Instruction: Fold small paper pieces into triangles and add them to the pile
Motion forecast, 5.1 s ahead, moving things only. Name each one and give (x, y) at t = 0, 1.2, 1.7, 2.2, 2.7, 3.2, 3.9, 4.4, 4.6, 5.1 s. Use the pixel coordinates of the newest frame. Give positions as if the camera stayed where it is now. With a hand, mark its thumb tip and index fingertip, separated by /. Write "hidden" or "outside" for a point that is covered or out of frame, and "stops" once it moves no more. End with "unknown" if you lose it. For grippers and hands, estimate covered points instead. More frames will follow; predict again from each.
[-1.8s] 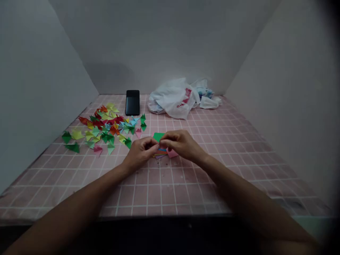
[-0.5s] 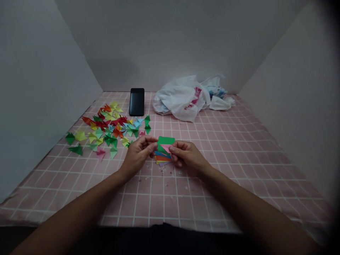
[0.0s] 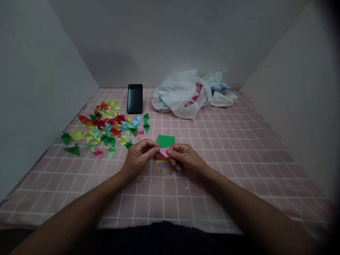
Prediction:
left hand: (160, 149)/(158, 149) (167, 152)/(163, 159) (166, 153)/(162, 159) (168, 153)/(162, 162) (170, 155)/(165, 163) (161, 148)/(156, 159) (167, 159)/(165, 157) (164, 155)/(165, 158) (162, 154)/(165, 158) (161, 153)/(161, 157)
right hand: (164, 150)/(171, 159) (164, 152)/(168, 159) (165, 151)/(168, 158) (164, 151)/(170, 162) (166, 151)/(172, 161) (167, 149)/(171, 158) (167, 151)/(170, 157) (162, 157)/(169, 158) (162, 157)/(169, 159) (165, 154)/(169, 157)

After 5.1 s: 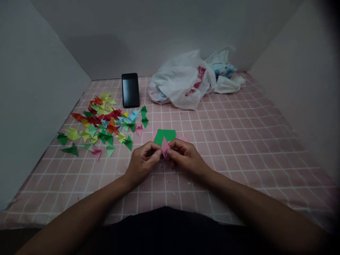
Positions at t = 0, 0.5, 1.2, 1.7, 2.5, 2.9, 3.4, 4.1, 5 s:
small pink folded paper: (165, 148) (164, 149) (165, 151) (165, 151) (166, 148) (163, 149) (165, 151) (166, 149) (164, 155)
left hand: (161, 150)/(162, 155) (163, 153)/(160, 155) (162, 154)/(162, 155) (161, 154)/(162, 156) (166, 153)/(162, 151) (163, 149)/(156, 146) (165, 153)/(161, 150) (166, 153)/(162, 152) (162, 154)/(161, 154)

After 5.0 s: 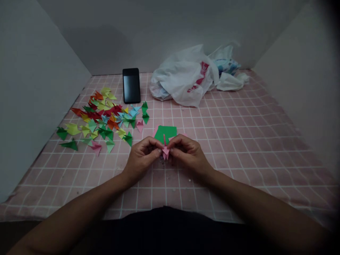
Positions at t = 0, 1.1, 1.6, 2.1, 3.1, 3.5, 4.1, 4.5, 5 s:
small pink folded paper: (165, 151) (166, 144) (166, 149) (166, 148) (166, 150) (166, 151) (165, 149) stops

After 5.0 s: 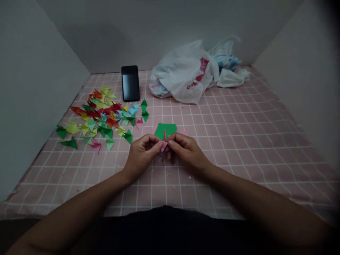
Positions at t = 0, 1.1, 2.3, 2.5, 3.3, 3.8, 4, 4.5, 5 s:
small pink folded paper: (164, 145) (167, 141) (169, 139) (168, 140) (169, 144) (167, 145) (167, 144) (167, 139) (166, 144)
left hand: (164, 144)/(161, 145) (166, 146)/(168, 147) (164, 146)/(164, 146) (163, 145)/(161, 147) (167, 147)/(164, 154) (169, 149)/(164, 158) (167, 145)/(162, 155) (165, 141)/(162, 150) (163, 147)/(164, 147)

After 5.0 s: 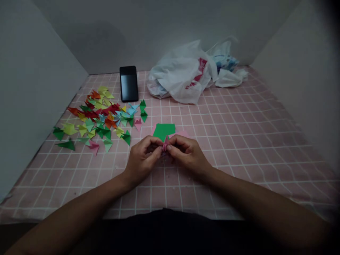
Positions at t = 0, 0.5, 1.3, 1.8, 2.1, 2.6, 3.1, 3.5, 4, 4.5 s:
small pink folded paper: (165, 145) (164, 144) (162, 148) (163, 145) (164, 144) (163, 144) (164, 146) (167, 147) (165, 152) (168, 143)
right hand: (166, 147)/(168, 152) (165, 147)/(168, 151) (168, 148)/(165, 152) (167, 147)/(167, 147) (165, 147)/(167, 149) (166, 147)/(165, 148) (163, 148)/(167, 151) (164, 146)/(169, 152) (164, 148)/(168, 152) (169, 139)/(172, 142)

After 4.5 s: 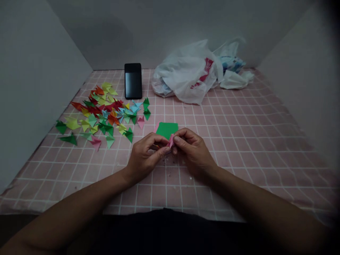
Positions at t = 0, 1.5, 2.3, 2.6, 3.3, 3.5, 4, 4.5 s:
left hand: (169, 148)/(168, 145) (167, 146)/(165, 148) (168, 146)/(166, 143) (166, 145)/(165, 145) (170, 147)/(167, 144) (170, 147)/(167, 149) (165, 143)/(164, 150) (159, 135)/(159, 141)
right hand: (173, 137)/(175, 141) (171, 141)/(173, 145) (172, 140)/(175, 146) (170, 141)/(171, 143) (170, 144)/(173, 147) (169, 145)/(173, 148) (171, 142)/(174, 149) (172, 141)/(176, 148)

